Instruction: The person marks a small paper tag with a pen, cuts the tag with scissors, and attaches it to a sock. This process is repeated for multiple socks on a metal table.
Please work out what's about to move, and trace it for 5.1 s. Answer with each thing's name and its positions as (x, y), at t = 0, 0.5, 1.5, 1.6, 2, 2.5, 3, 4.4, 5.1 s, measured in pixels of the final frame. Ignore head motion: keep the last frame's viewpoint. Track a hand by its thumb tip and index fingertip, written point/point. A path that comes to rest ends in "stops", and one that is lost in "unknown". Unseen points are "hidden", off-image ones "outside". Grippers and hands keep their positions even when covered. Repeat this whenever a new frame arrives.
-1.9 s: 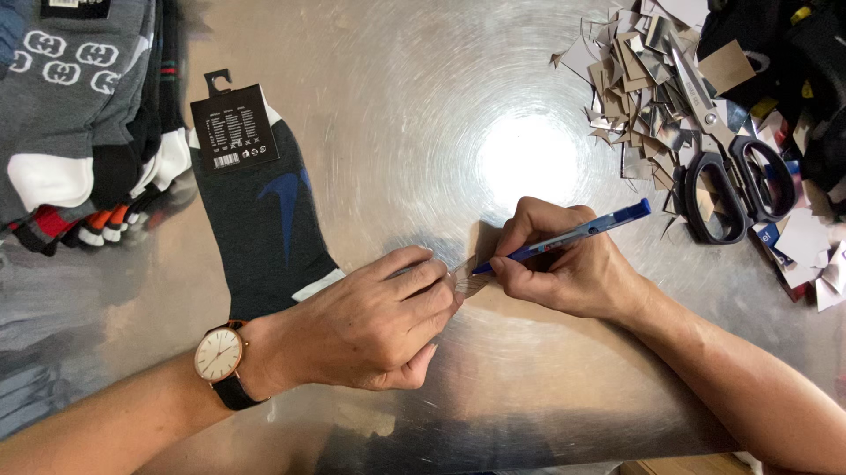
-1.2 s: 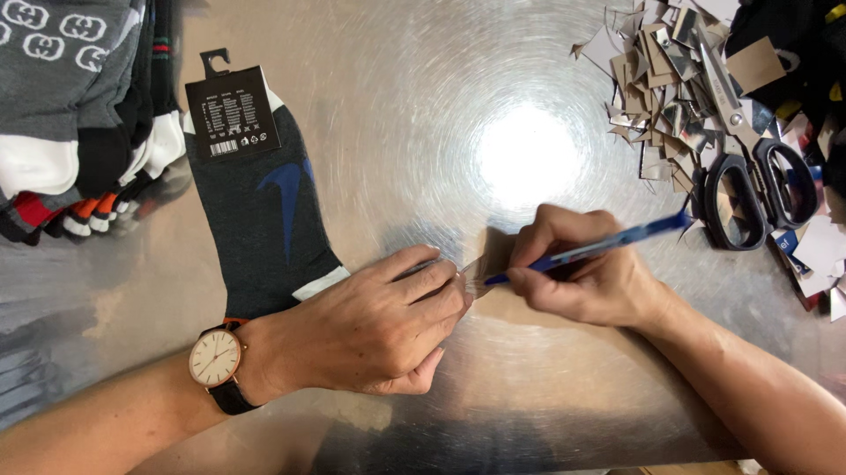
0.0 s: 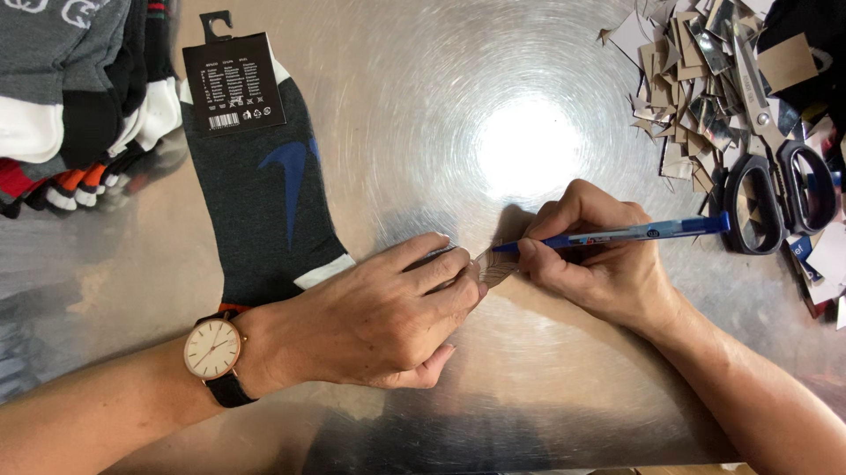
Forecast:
blue ballpoint pen: (612, 236) (618, 241) (610, 238) (610, 241) (612, 244) (599, 250) (602, 246) (592, 265) (593, 266)
left hand: (449, 346)/(465, 294) (446, 351)/(472, 283) (453, 360)/(466, 290) (454, 361)/(459, 290) (450, 359)/(452, 290) (449, 361)/(446, 296) (453, 359)/(456, 285) (450, 357)/(429, 315) (450, 359)/(424, 315)
right hand: (527, 248)/(547, 242) (530, 252)/(551, 246) (527, 245)/(546, 240) (526, 249)/(546, 244) (527, 257)/(545, 249) (518, 267)/(534, 260) (521, 253)/(539, 247) (511, 273)/(529, 272) (517, 274)/(535, 268)

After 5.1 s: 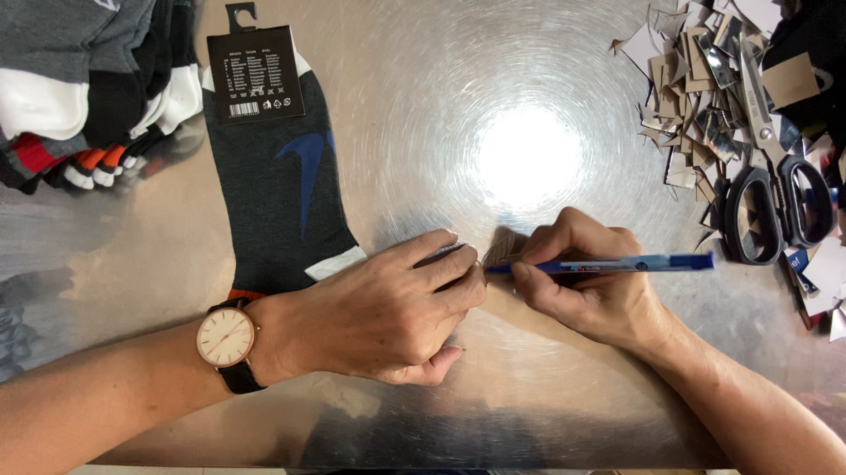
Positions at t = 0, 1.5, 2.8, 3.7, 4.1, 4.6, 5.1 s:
left hand: (456, 353)/(431, 309) (455, 341)/(460, 292) (452, 340)/(452, 296) (454, 339)/(445, 296) (456, 340)/(444, 297) (458, 340)/(440, 298) (457, 340)/(435, 300)

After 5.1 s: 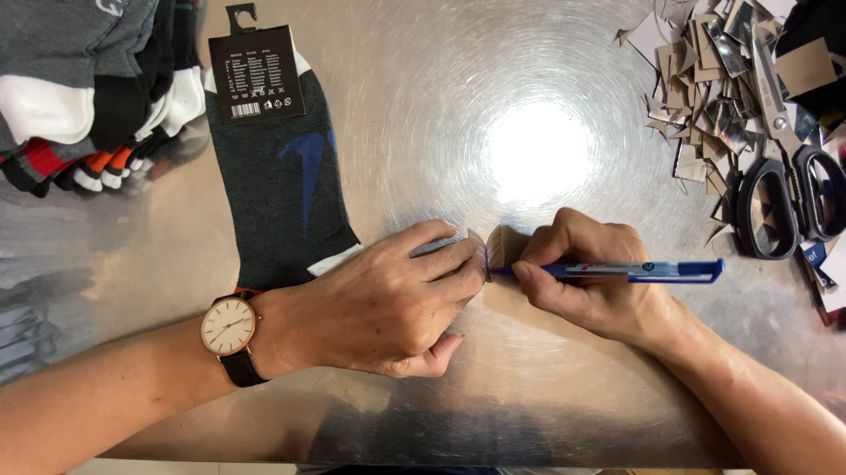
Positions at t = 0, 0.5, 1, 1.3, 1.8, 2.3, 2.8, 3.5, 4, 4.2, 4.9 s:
blue ballpoint pen: (607, 270) (607, 272) (602, 263) (606, 263) (605, 260) (623, 182) stops
leaf-shaped paper tag: (488, 253) (488, 253) (486, 255) (487, 255) (488, 254) (507, 259) (504, 331) (424, 143) (382, 104) (386, 103) (399, 108)
left hand: (456, 339)/(434, 298) (454, 338)/(429, 301) (457, 338)/(440, 292) (457, 339)/(448, 290) (456, 337)/(450, 286) (460, 359)/(463, 316) (360, 148)/(335, 167) (303, 176)/(280, 177) (293, 169)/(281, 168) (293, 170)/(275, 171) (298, 171)/(275, 172)
right hand: (518, 273)/(544, 267) (521, 271)/(544, 264) (521, 258)/(545, 251) (519, 260)/(542, 256) (521, 251)/(543, 246) (652, 181)/(618, 160) (500, 408)/(510, 368) (408, 197)/(383, 181) (368, 141)/(348, 125) (376, 146)/(349, 121) (375, 156)/(372, 100)

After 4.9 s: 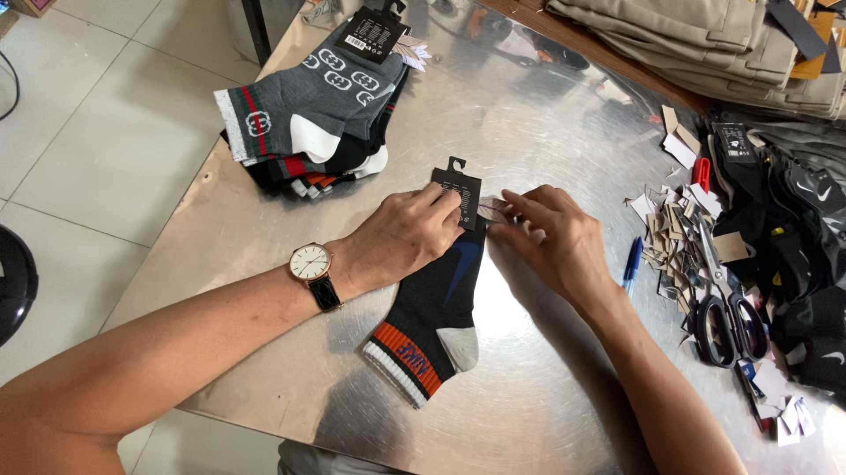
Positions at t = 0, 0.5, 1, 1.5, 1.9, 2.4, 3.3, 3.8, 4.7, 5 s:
leaf-shaped paper tag: (492, 210) (488, 206) (504, 188) (463, 117) (428, 58) stops
dark gray socks with blue swoosh and orange cuff: (438, 286) (440, 286) (443, 287) (383, 93) (329, 94) (353, 99) stops
black socks with white swoosh: hidden hidden hidden hidden hidden hidden outside outside (538, 288) (611, 250)
left hand: (455, 227)/(438, 226) (455, 223)/(438, 226) (462, 224)/(454, 212) (348, 162)/(356, 148) (277, 120)/(266, 122) (471, 325)/(479, 287) (463, 323)/(477, 291) (466, 333)/(483, 298) (487, 309)/(501, 285) (496, 273)/(509, 249)
right hand: (499, 228)/(505, 197) (498, 220)/(494, 199) (481, 201)/(490, 183) outside (391, 9)/outside (845, 221)/outside (823, 260)/(835, 256) outside (572, 358)/(556, 339) (680, 271)/(679, 244)

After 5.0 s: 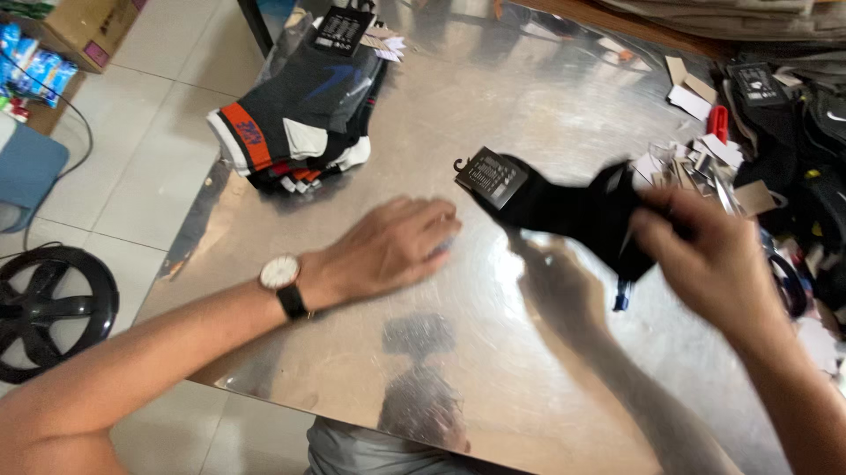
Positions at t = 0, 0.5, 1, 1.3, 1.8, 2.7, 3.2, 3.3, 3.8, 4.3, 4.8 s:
blue ballpoint pen: (623, 293) (623, 293) (623, 293) (623, 293) (623, 293) (623, 293) (623, 293) (623, 293) (623, 293) (633, 208) (646, 215)
black socks with white swoosh: (568, 211) (460, 302) (460, 302) (460, 302) (473, 282) (430, 267) (415, 262) stops
small white rectangular paper tag: hidden hidden hidden hidden hidden hidden (638, 164) (643, 156) (558, 222) (520, 226) (526, 230)
left hand: (448, 249)/(457, 223) (417, 207)/(426, 197) (459, 328)/(481, 255) (467, 296)/(482, 241) (473, 212)/(477, 185) (460, 312)/(492, 219) (505, 301)/(515, 234) (505, 304)/(516, 234) (547, 256)/(541, 206) (522, 234)/(533, 222) (524, 237)/(536, 217)
right hand: (641, 222)/(640, 194) (551, 353)/(550, 297) (604, 300)/(609, 266) (600, 300)/(617, 268) (512, 340)/(524, 319) (635, 185)/(642, 169) (637, 170)/(643, 153) (651, 154)/(653, 149) (589, 217)/(581, 215) (628, 217)/(623, 214) (593, 241)/(593, 221)

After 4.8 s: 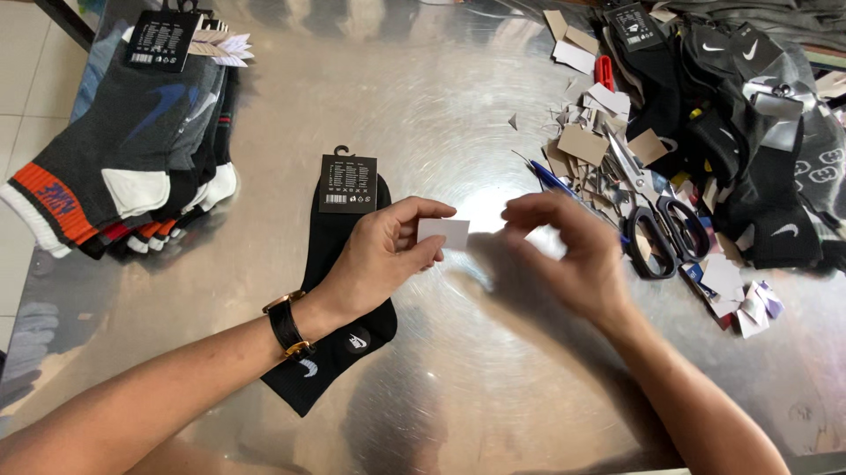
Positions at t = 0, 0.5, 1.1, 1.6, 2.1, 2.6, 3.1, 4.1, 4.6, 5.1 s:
small white rectangular paper tag: (443, 234) (450, 241) (448, 245) (447, 253) (445, 242) (453, 248) (457, 244) (465, 241) (456, 254) (463, 175)
black-handled scissors: (646, 194) (646, 194) (646, 194) (646, 194) (646, 194) (646, 194) (646, 194) (652, 185) (710, 200) (542, 225)
left hand: (441, 243)/(452, 217) (447, 258)/(454, 235) (443, 255)/(451, 240) (443, 257)/(445, 259) (437, 245)/(445, 229) (445, 255)/(450, 249) (446, 247)/(455, 244) (456, 237)/(462, 245) (452, 248)/(466, 235) (458, 175)/(463, 145)
right hand: (514, 235)/(510, 213) (461, 260)/(458, 232) (466, 257)/(462, 241) (467, 255)/(461, 253) (467, 267)/(471, 219) (467, 257)/(463, 248) (467, 254)/(461, 249) (656, 238)/(684, 209) (701, 241)/(746, 204) (568, 269)/(504, 237)

